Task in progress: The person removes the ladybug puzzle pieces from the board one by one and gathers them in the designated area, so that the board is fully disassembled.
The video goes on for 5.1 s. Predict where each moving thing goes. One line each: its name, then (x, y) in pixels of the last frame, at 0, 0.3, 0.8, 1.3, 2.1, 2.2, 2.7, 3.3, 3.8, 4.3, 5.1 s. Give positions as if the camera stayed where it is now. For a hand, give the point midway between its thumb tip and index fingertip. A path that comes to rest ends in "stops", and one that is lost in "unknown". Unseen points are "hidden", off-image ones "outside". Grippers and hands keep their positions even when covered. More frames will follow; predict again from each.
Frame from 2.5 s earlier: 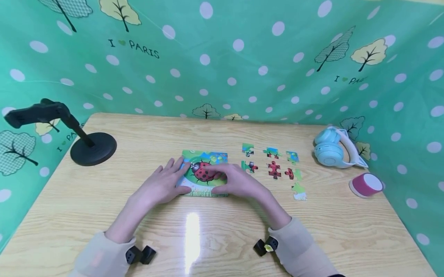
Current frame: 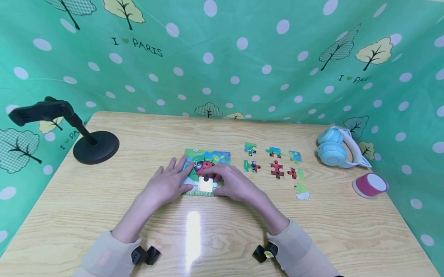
puzzle piece with ladybug legs and grass: (205, 184) (205, 184) (205, 184) (205, 183) (240, 182) (245, 182) (275, 188) (280, 191) stops
right hand: (205, 184) (204, 184) (205, 183) (205, 182) (241, 180) (248, 180) (277, 185) (283, 187) (278, 179) (241, 168) (198, 178)

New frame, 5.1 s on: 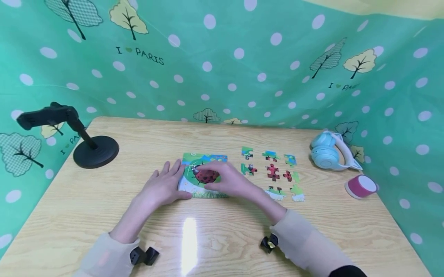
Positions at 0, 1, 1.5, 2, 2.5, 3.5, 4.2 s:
green and white corner puzzle piece: (187, 185) (187, 185) (187, 185) (187, 185) (187, 184) (224, 181) (249, 189)
right hand: (197, 179) (187, 186) (186, 185) (186, 185) (186, 185) (222, 181) (248, 189)

